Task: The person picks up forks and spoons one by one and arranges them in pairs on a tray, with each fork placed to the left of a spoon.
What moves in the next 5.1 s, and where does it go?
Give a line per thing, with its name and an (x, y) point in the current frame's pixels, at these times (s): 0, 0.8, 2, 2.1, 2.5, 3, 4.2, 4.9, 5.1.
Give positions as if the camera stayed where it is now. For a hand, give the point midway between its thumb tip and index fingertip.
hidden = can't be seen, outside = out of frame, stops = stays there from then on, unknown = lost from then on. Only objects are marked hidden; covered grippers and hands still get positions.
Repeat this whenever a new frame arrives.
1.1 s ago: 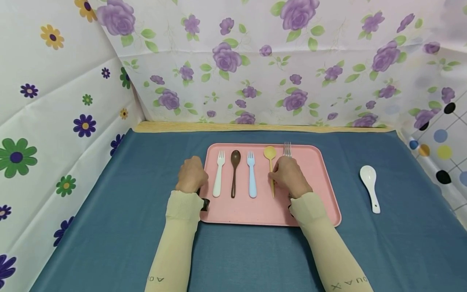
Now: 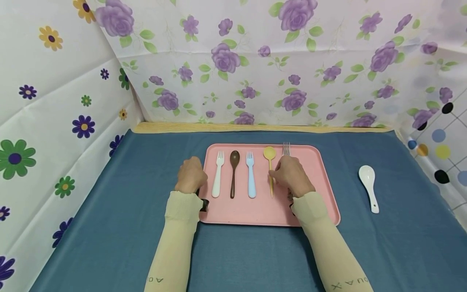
right hand: (269, 174) (285, 172) (309, 170) (311, 170) (320, 169) (331, 171) (358, 179) (362, 186) (362, 188)

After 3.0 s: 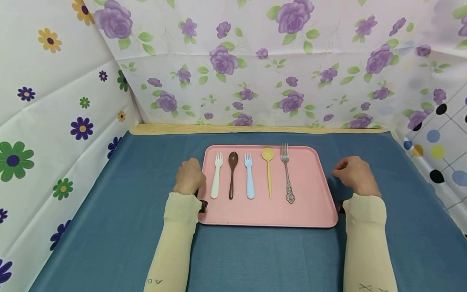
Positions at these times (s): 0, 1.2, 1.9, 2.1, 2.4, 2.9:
right hand: (328, 171) (355, 179) (360, 186) (360, 188) (360, 191) (362, 193)

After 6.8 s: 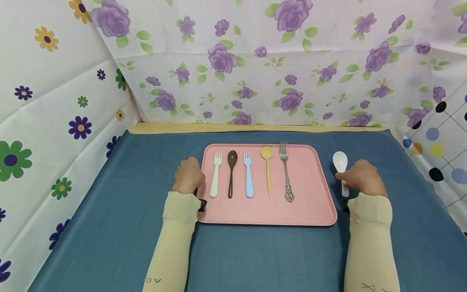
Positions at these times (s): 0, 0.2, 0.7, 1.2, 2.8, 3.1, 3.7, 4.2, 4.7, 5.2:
white ceramic soup spoon: (341, 168) (341, 167) (335, 166) (330, 165) (314, 165) (310, 166) (306, 169) stops
right hand: (340, 175) (339, 174) (333, 175) (325, 176) (310, 174) (307, 176) (303, 177) stops

